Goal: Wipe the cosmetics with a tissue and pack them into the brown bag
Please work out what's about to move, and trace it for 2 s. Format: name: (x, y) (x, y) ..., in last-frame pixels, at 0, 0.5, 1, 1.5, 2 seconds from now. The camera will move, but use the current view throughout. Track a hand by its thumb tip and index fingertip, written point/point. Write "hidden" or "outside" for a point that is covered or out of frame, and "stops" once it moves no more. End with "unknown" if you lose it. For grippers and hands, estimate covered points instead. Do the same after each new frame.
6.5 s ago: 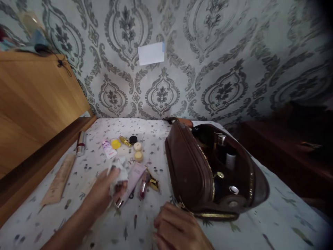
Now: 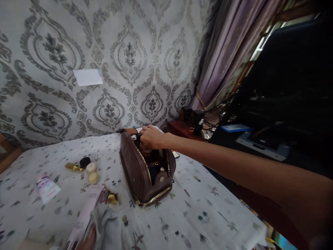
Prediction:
white tissue: hidden hidden (61, 217) (39, 187) hidden
right hand: (145, 144)/(144, 142) (136, 141)/(139, 142) outside (101, 239)/(118, 249) (99, 245)/(121, 246)

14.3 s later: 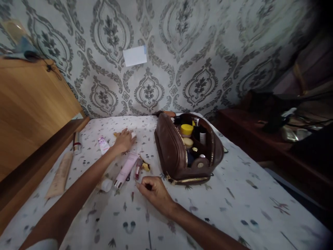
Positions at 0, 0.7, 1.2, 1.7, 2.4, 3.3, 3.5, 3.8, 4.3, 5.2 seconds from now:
white tissue: (137, 167) (143, 167) (143, 174) (139, 173) (140, 178) (139, 185) (141, 182) (142, 184) (147, 189) (140, 183)
small cream jar with pinkish-white lid: hidden hidden (152, 170) (150, 168) (152, 174) (158, 175) (195, 140) (196, 132) (190, 135) (186, 139)
right hand: (137, 183)/(149, 192) (149, 169)/(141, 170) (150, 179)/(147, 164) (154, 176)/(152, 166) (158, 176)/(150, 167) (163, 175)/(160, 166) (195, 145)/(198, 135) (196, 132)/(197, 131) (189, 136)/(192, 132) (152, 177)/(157, 187)

